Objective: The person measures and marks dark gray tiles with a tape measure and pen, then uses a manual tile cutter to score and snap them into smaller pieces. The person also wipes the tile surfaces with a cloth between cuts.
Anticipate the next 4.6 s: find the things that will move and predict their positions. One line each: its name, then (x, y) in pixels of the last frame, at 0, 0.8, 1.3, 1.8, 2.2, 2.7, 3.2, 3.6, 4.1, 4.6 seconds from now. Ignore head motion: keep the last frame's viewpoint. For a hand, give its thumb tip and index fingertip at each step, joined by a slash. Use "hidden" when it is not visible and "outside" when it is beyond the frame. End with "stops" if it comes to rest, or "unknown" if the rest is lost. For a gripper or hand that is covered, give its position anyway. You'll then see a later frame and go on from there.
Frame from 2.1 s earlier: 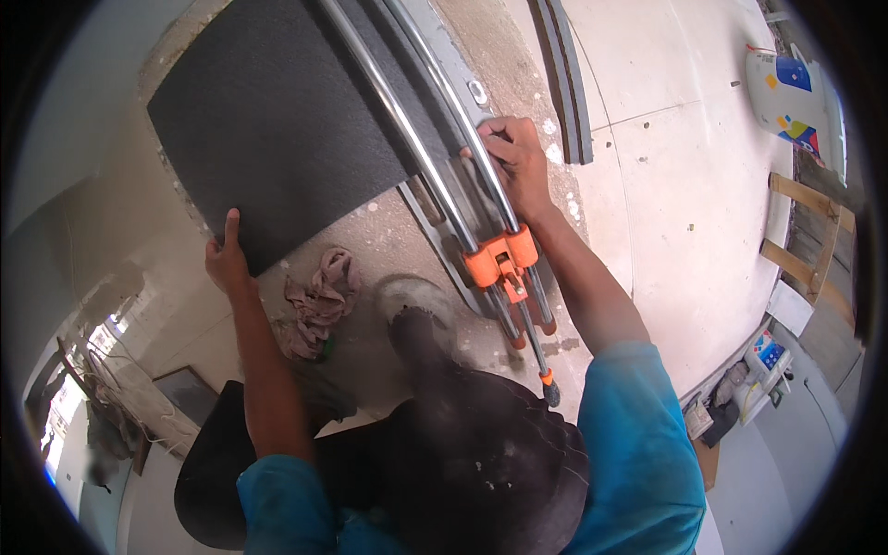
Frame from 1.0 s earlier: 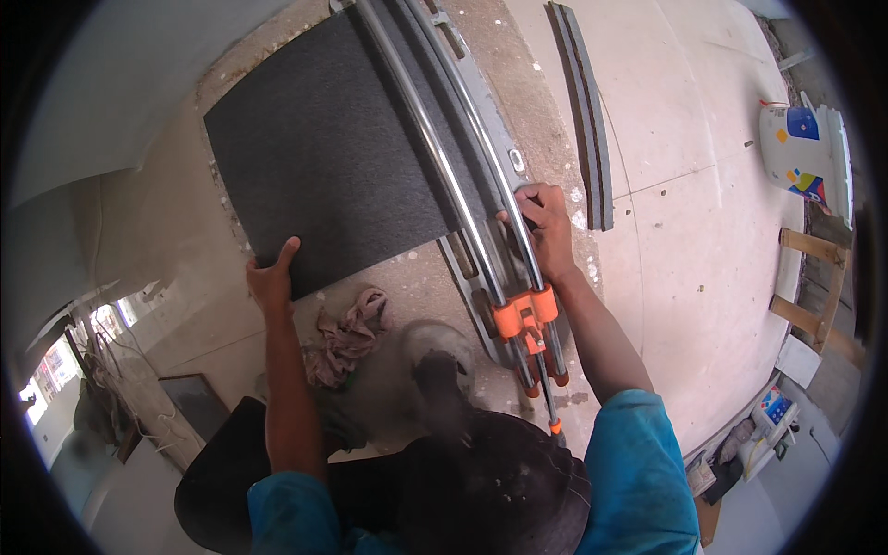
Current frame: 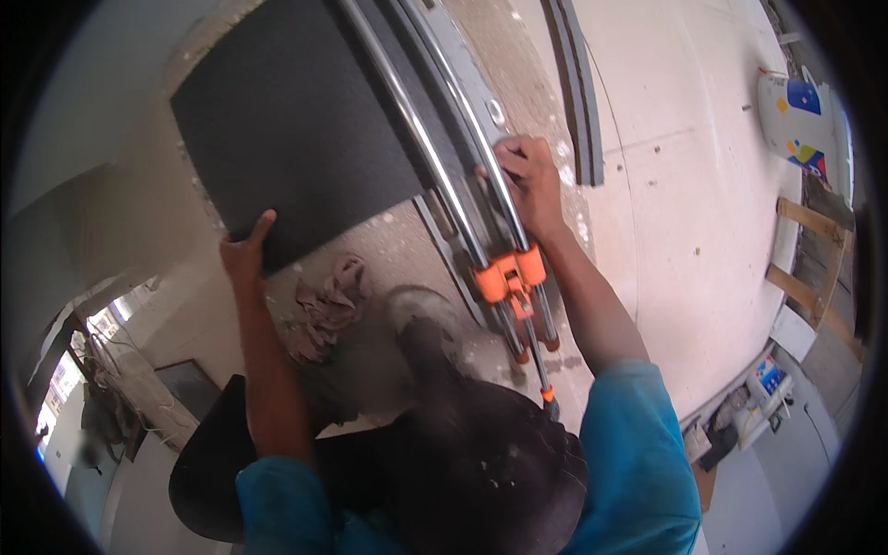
large dark gray tile: (312, 122) (313, 127) (309, 112) (312, 124) (314, 132) (320, 145) (318, 139) (318, 141) (321, 149) (316, 137)
tile cutter lever with orange sliding carriage: (520, 302) (520, 302) (520, 302) (526, 294) (516, 259) (495, 226) (489, 192) (494, 192) stops
left hand: (273, 215)/(245, 225) (276, 216)/(239, 224) (278, 213)/(235, 227) (276, 209)/(243, 217) (279, 207)/(250, 211) (279, 206)/(249, 213) (282, 209)/(243, 216) (279, 212)/(241, 222) (279, 216)/(235, 231) (280, 215)/(223, 218)
right hand: (485, 173)/(491, 162) (491, 171)/(488, 162) (521, 173)/(522, 160) (539, 402)/(548, 392) (547, 396)/(556, 385) (549, 371)/(559, 352) (551, 368)/(559, 354) (549, 374)/(557, 359) (548, 379)/(555, 366) (545, 373)/(552, 343)

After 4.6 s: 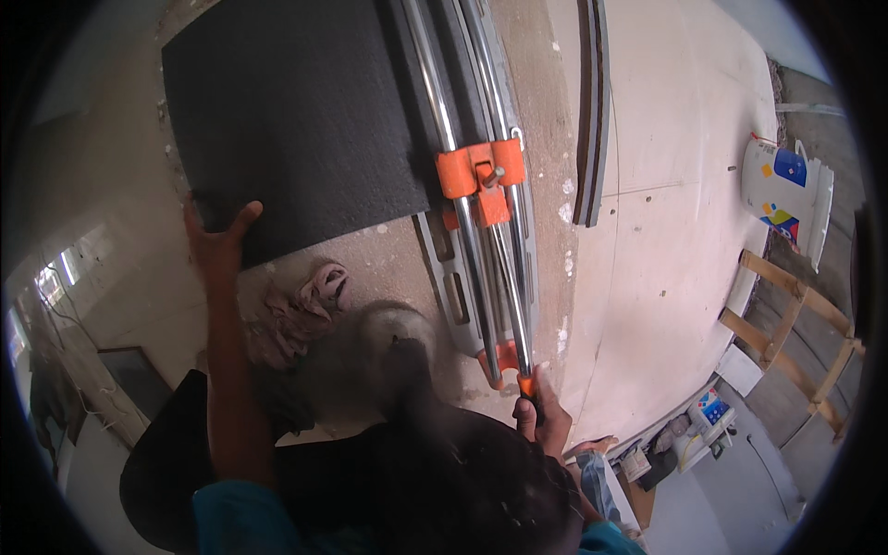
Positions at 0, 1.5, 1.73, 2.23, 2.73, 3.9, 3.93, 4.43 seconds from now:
large dark gray tile: (312, 122) (311, 106) (311, 104) (314, 99) (317, 98) (293, 122) (289, 130) (250, 154)
tile cutter lever with orange sliding carriage: (497, 225) outside outside outside outside outside outside outside
left hand: (259, 204)/(194, 195) (267, 202)/(201, 187) (267, 202)/(200, 186) (268, 202)/(203, 189) (270, 200)/(202, 183) (180, 207)/(198, 211) (177, 216)/(195, 218) (175, 279)/(193, 260)
right hand: (524, 400)/(532, 372) outside outside (463, 3)/outside (453, 24)/(492, 22) (465, 16)/(481, 13) (469, 21)/(483, 17) (500, 173)/(541, 119)

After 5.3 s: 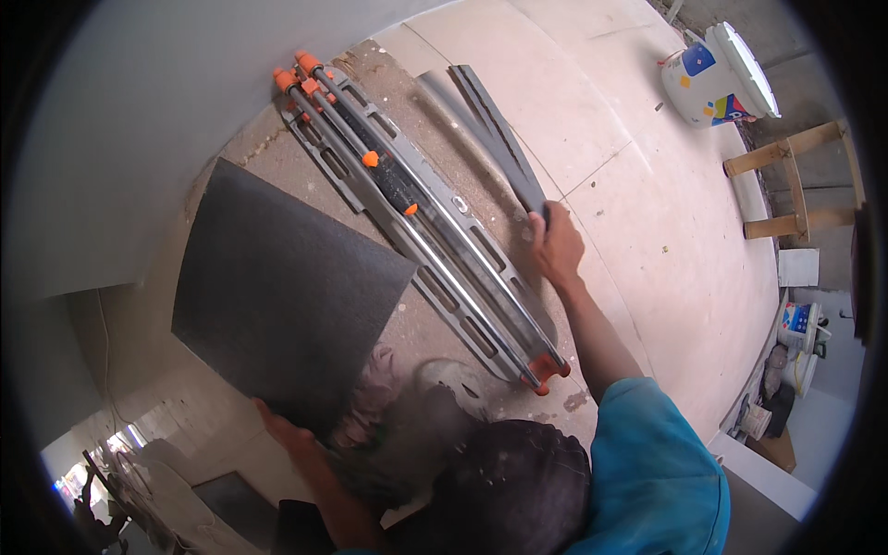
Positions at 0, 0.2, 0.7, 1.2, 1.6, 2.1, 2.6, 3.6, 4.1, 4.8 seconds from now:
large dark gray tile: (287, 294) (286, 299) (262, 327) (199, 375) (208, 459) (327, 484) (332, 483) stops
narrow dark gray tile offcut strip: (491, 143) (498, 133) (481, 97) (481, 97) hidden hidden hidden hidden hidden hidden
left hand: (257, 403)/(263, 393) (254, 402)/(272, 394) (257, 436)/(275, 417) (208, 464)/(242, 462) (217, 554)/(211, 527) (329, 533)/(336, 528) (337, 525)/(338, 528) stops
right hand: (534, 215)/(545, 205) (544, 192)/(555, 187) (409, 174)/(418, 145) (239, 252)/(253, 238) (176, 313)/(198, 291) (272, 420)/(290, 405) (276, 429)/(290, 415) (275, 435)/(291, 421) (282, 433)/(296, 416) (283, 438)/(299, 422)

